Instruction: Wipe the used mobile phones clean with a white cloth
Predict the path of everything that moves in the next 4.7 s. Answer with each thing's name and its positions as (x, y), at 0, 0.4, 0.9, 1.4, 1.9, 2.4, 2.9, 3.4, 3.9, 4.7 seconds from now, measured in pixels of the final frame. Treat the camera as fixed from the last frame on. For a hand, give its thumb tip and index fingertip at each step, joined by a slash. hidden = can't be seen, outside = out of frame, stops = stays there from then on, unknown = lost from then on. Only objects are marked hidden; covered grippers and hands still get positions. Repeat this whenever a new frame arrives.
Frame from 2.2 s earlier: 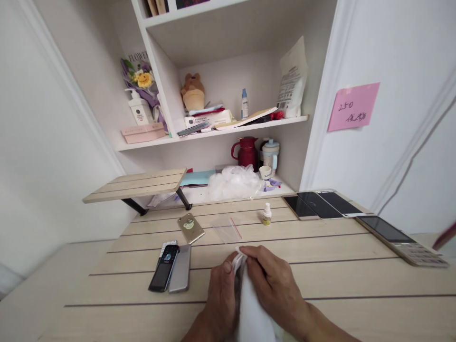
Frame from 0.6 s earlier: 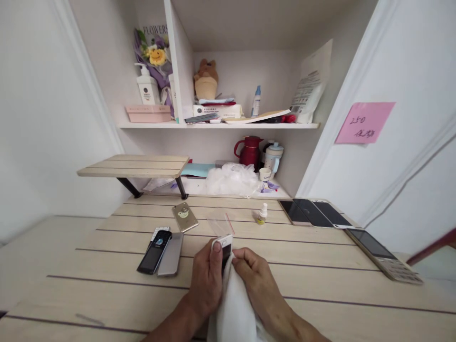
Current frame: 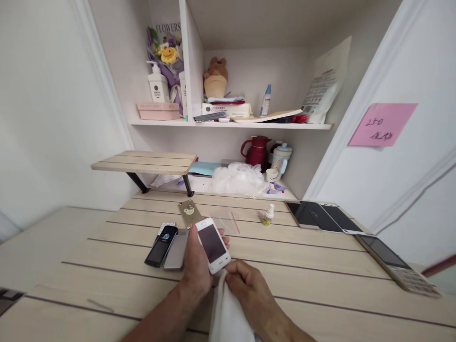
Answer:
white smartphone: (212, 245) (218, 251) (226, 258) (226, 271) (230, 274) (222, 263) (220, 258) (218, 253) (225, 262) (193, 242)
white cloth: (229, 314) (237, 304) (237, 313) (241, 310) (250, 308) (239, 304) (236, 297) (232, 300) (246, 292) (224, 295)
right hand: (227, 273)/(225, 281) (240, 256)/(234, 253) (241, 263)/(230, 257) (243, 258)/(232, 250) (246, 251)/(235, 245) (240, 262)/(228, 255) (241, 267)/(227, 256) (239, 271)/(225, 261) (251, 245)/(251, 238) (232, 278)/(227, 277)

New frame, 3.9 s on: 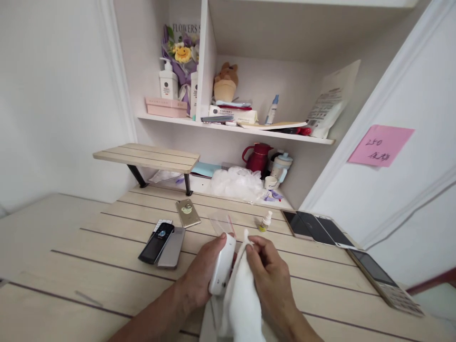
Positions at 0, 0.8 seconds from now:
white smartphone: (222, 264) (190, 241)
white cloth: (241, 296) (219, 297)
left hand: (229, 236)/(241, 240) (196, 220)/(201, 220)
right hand: (249, 249)/(249, 242) (229, 281)/(223, 279)

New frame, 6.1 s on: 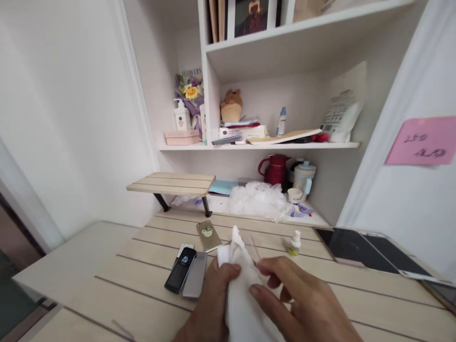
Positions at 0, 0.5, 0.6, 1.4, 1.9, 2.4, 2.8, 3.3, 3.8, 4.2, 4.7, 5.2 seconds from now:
white smartphone: (224, 261) (238, 289) (235, 281) (239, 289) (232, 271) (244, 285) (243, 284) (247, 294) (236, 275) (235, 282) (228, 275) (223, 268)
white cloth: (246, 294) (271, 302) (274, 304) outside outside outside outside outside outside outside outside (244, 332)
left hand: (239, 267)/(242, 252) (245, 264)/(244, 249) (237, 258)/(237, 244) (233, 254)/(248, 245) (222, 245)/(240, 241) (237, 251)/(253, 249) (236, 252)/(256, 254) (243, 256)/(260, 258) (230, 249)/(240, 243) (232, 251)/(246, 249) (224, 246)/(236, 246) (213, 241)/(232, 241)
right hand: (260, 297)/(259, 279) (274, 249)/(278, 262) (278, 247)/(280, 260) (248, 292)/(237, 288) (250, 275)/(253, 276) (256, 267)/(251, 255) (253, 283)/(241, 274) (258, 272)/(245, 260) (240, 301)/(225, 288) (242, 299)/(226, 287) (239, 308)/(223, 302) (245, 290)/(232, 275)

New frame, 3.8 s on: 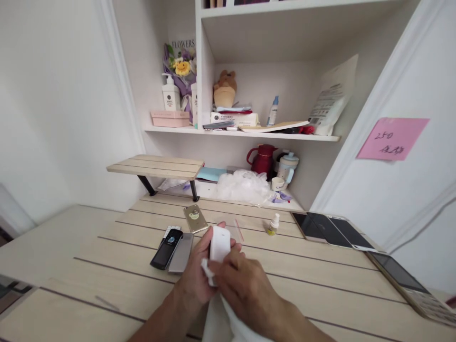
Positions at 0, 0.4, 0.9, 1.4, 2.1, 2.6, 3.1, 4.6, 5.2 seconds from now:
white smartphone: (219, 251) (219, 257) (212, 251) (208, 245) (215, 249) (224, 266) (224, 255) hidden (224, 253)
white cloth: (227, 323) (223, 315) (218, 309) (224, 296) (220, 290) (241, 276) (224, 289) (241, 293) (228, 300)
left hand: (216, 229)/(225, 224) (217, 230)/(231, 228) (210, 226)/(221, 226) (200, 221)/(218, 222) (214, 229)/(227, 229) (228, 251)/(227, 242) (216, 234)/(230, 245) unknown
right hand: (223, 272)/(209, 262) (224, 270)/(210, 261) (221, 278)/(207, 273) (228, 263)/(216, 251) (225, 268)/(215, 254) (242, 246)/(232, 233) (230, 262)/(219, 249) (238, 252)/(228, 238) (232, 265)/(218, 253)

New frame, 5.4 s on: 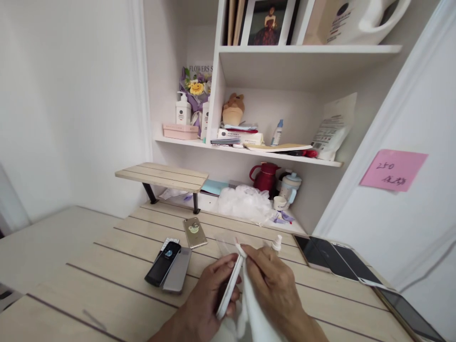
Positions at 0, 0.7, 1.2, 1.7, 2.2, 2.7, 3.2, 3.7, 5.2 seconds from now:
white smartphone: (230, 285) (226, 273) (227, 274) (225, 284) (220, 264) (216, 265) (231, 275) (228, 290) hidden
white cloth: (251, 314) (220, 328) (222, 331) (234, 327) (231, 323) (216, 327) (231, 326) (237, 324) (241, 298)
left hand: (234, 261)/(240, 260) (230, 258)/(231, 252) (231, 257)/(232, 266) (231, 259)/(232, 266) (218, 247)/(229, 248) (212, 242)/(229, 248) (228, 258)/(242, 255) (233, 258)/(245, 268) unknown
right hand: (249, 264)/(236, 251) (230, 303)/(215, 301) (233, 305)/(214, 299) (243, 278)/(226, 269) (243, 278)/(227, 267) (227, 296)/(211, 284) (239, 279)/(231, 269) (238, 282)/(225, 273) (245, 271)/(235, 252)

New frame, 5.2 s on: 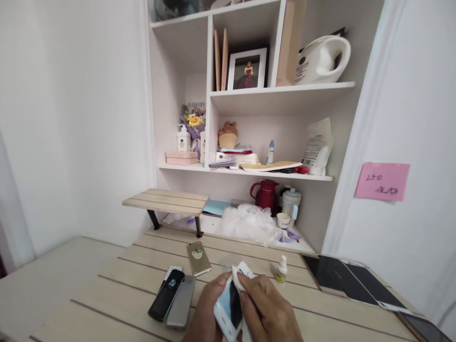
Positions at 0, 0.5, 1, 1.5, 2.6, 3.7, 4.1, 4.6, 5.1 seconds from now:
white smartphone: hidden (225, 302) (228, 303) (229, 301) (235, 315) (236, 312) (232, 313) (228, 303) (229, 302)
white cloth: (244, 325) outside outside outside outside outside outside outside outside
right hand: (247, 295)/(236, 274) (243, 304)/(234, 285) (251, 310)/(240, 287) (250, 315)/(239, 293) (242, 333)/(230, 302) (239, 337)/(226, 306) (250, 317)/(239, 291) (252, 314)/(241, 289) (254, 313)/(244, 287)

